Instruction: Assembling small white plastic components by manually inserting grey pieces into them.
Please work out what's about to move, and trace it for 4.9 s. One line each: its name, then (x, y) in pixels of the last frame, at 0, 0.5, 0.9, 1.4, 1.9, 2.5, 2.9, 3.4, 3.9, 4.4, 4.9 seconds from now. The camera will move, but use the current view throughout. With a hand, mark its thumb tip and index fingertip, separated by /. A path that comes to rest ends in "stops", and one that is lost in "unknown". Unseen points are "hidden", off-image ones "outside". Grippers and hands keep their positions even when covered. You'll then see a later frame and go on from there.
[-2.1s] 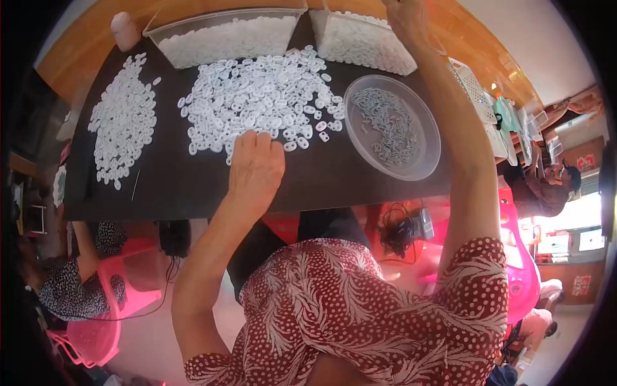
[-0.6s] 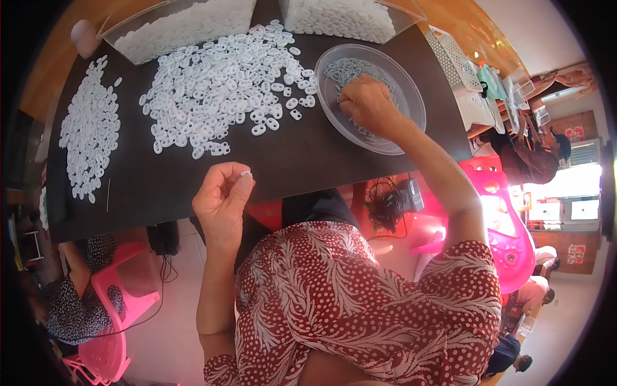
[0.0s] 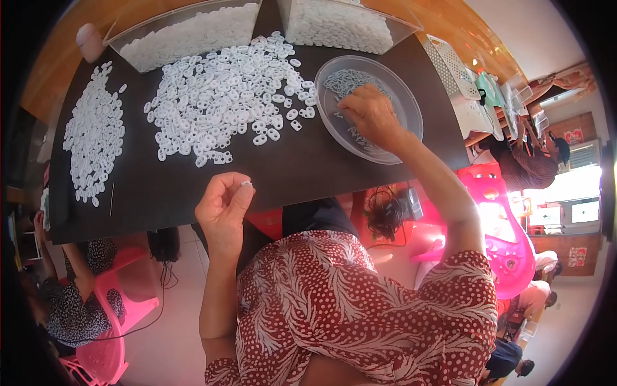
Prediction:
white plastic two-hole insert: (246, 183) (250, 181) (252, 168) (243, 179) (217, 190) (218, 197) (221, 199) (225, 199) (221, 201) (216, 196) (213, 197)
small grey metal spring: hidden hidden hidden hidden (231, 186) (229, 199) (231, 198) (233, 198) hidden hidden hidden
left hand: (249, 186)/(245, 180) (254, 182)/(250, 177) (254, 170)/(250, 169) (245, 182)/(240, 179) (212, 192)/(214, 183) (219, 200)/(220, 190) (222, 203)/(222, 195) (225, 200)/(226, 197) (223, 201)/(225, 199) (216, 199)/(218, 195) (213, 198)/(213, 190)
right hand: (349, 109)/(346, 108) (345, 111)/(344, 110) (300, 162)/(300, 161) (259, 183)/(255, 184) (241, 186)/(242, 180) (239, 199)/(240, 191) (240, 199)/(241, 193) (240, 201)/(241, 195) (236, 200)/(239, 198) (230, 194)/(232, 192) (226, 194)/(228, 193)

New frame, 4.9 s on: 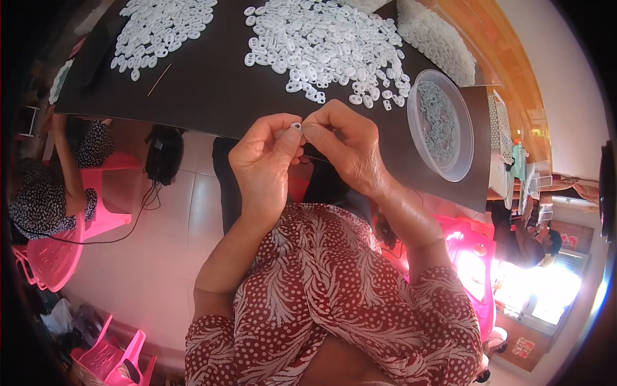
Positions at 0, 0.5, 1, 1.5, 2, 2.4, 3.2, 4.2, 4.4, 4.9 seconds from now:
white plastic two-hole insert: (296, 126) (279, 124) (278, 123) (263, 118) (263, 117) (286, 124) (293, 128) (297, 130) (296, 128) (305, 135)
small grey metal spring: hidden (288, 122) (286, 121) (270, 114) (271, 113) (296, 122) (300, 124) hidden hidden hidden
white oval plastic shell: hidden hidden hidden (285, 122) (293, 120) (312, 111) (309, 115) (302, 123) (302, 122) (309, 128)
left hand: (297, 128)/(298, 120) (277, 125)/(279, 117) (277, 124)/(277, 117) (264, 122)/(262, 110) (261, 121)/(258, 109) (284, 126)/(283, 115) (293, 129)/(290, 118) (298, 132)/(295, 112) (295, 129)/(294, 111) (294, 133)/(297, 118)
right hand: (310, 131)/(310, 131) (314, 89)/(308, 78) (306, 93)/(298, 90) (298, 102)/(293, 91) (297, 123)/(298, 112) (319, 114)/(315, 100) (316, 115)/(312, 105) (312, 128)/(308, 118) (309, 138)/(305, 119) (313, 143)/(313, 119)

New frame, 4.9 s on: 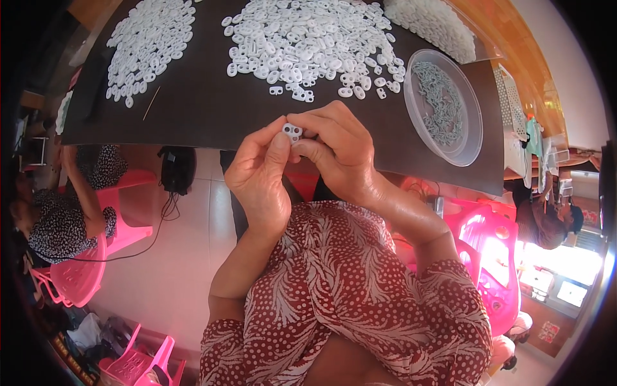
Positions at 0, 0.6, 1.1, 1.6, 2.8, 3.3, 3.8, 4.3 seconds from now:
white plastic two-hole insert: (293, 137) (295, 143) (291, 148) (294, 151) (292, 158) (291, 145) (473, 6) hidden
white oval plastic shell: (292, 130) (294, 134) (288, 140) (293, 145) (291, 153) (293, 139) (476, 5) hidden
left hand: (281, 136)/(284, 120) (284, 142)/(282, 124) (275, 151)/(275, 131) (282, 157)/(285, 140) (279, 164)/(278, 145) (275, 148)/(278, 129) (266, 102)/(272, 96) (274, 107)/(280, 95)
right hand: (303, 143)/(298, 120) (302, 144)/(302, 118) (294, 155)/(297, 129) (292, 153)/(301, 131) (289, 156)/(297, 137) (296, 143)/(303, 130) (476, 7)/(477, 3) (433, 67)/(431, 61)

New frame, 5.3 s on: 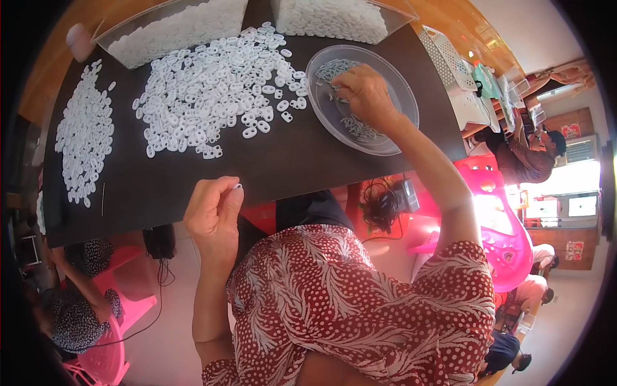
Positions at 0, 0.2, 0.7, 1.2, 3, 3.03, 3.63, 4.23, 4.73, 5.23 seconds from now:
white plastic two-hole insert: (237, 186) (240, 189) (246, 190) hidden (217, 168) (217, 169) (217, 177) (215, 179) (213, 182) (212, 183)
small grey metal spring: hidden hidden (322, 98) hidden (224, 164) (225, 167) (226, 176) (223, 179) (221, 181) (219, 184)
left hand: (240, 188)/(234, 182) (242, 193)/(237, 185) (247, 193)/(242, 187) (275, 166)/(278, 149) (216, 168)/(218, 163) (216, 169)/(218, 164) (219, 178)/(219, 175) (216, 179)/(216, 178) (214, 183)/(214, 179) (213, 184)/(213, 178)
right hand: (340, 92)/(338, 89) (337, 97)/(337, 94) (335, 95)/(336, 93) (300, 144)/(302, 142) (239, 161)/(231, 155) (238, 164)/(230, 157) (233, 176)/(229, 165) (228, 180)/(223, 171) stops

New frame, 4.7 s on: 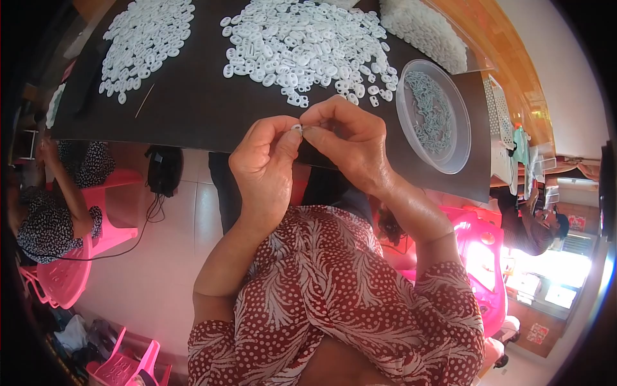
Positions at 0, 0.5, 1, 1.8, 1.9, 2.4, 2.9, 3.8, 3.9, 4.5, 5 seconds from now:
white plastic two-hole insert: (297, 127) (291, 128) (291, 129) (292, 129) (292, 129) (294, 130) (292, 131) (289, 134) (290, 133) (291, 135) (291, 140)
white oval plastic shell: (340, 98) (340, 98) (340, 98) (338, 98) (337, 98) (322, 109) (301, 118) (292, 127) (293, 126) (293, 128) (292, 131)
right hand: (310, 131)/(307, 122) (308, 134)/(307, 123) (306, 131)/(308, 131) (351, 104)/(346, 98) (352, 106)/(347, 102) (333, 106)/(329, 106) (312, 112)/(305, 107) (305, 123)/(301, 122) (305, 125)/(301, 122) (298, 145)/(299, 120) (296, 150)/(296, 122)

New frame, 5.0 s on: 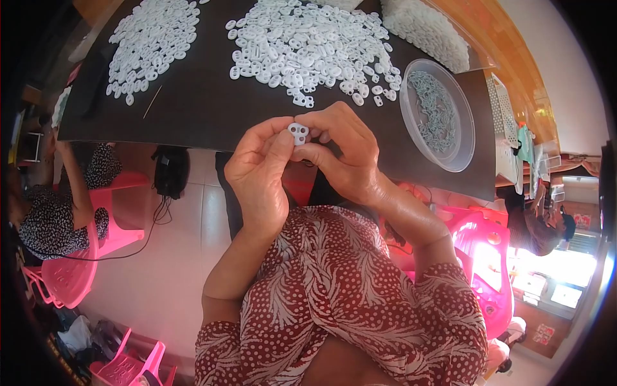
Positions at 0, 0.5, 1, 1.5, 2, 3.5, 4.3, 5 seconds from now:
white plastic two-hole insert: (298, 139) (296, 145) (289, 149) (289, 152) (288, 154) hidden hidden hidden
white oval plastic shell: (298, 130) (296, 136) (288, 141) (287, 144) (287, 148) hidden hidden hidden
white plastic two-hole insert: hidden hidden hidden hidden hidden (301, 113) (294, 121) (287, 129)
left hand: (284, 133)/(289, 119) (282, 144)/(285, 125) (271, 150)/(277, 132) (270, 152)/(278, 134) (271, 155)/(277, 139) (297, 116)/(299, 108) (288, 124)/(287, 117) (290, 131)/(285, 119)
right hand: (303, 148)/(303, 121) (299, 152)/(301, 128) (292, 154)/(294, 127) (289, 158)/(294, 132) (287, 160)/(296, 141) (376, 59)/(371, 53) (332, 92)/(335, 91) (312, 128)/(310, 120)

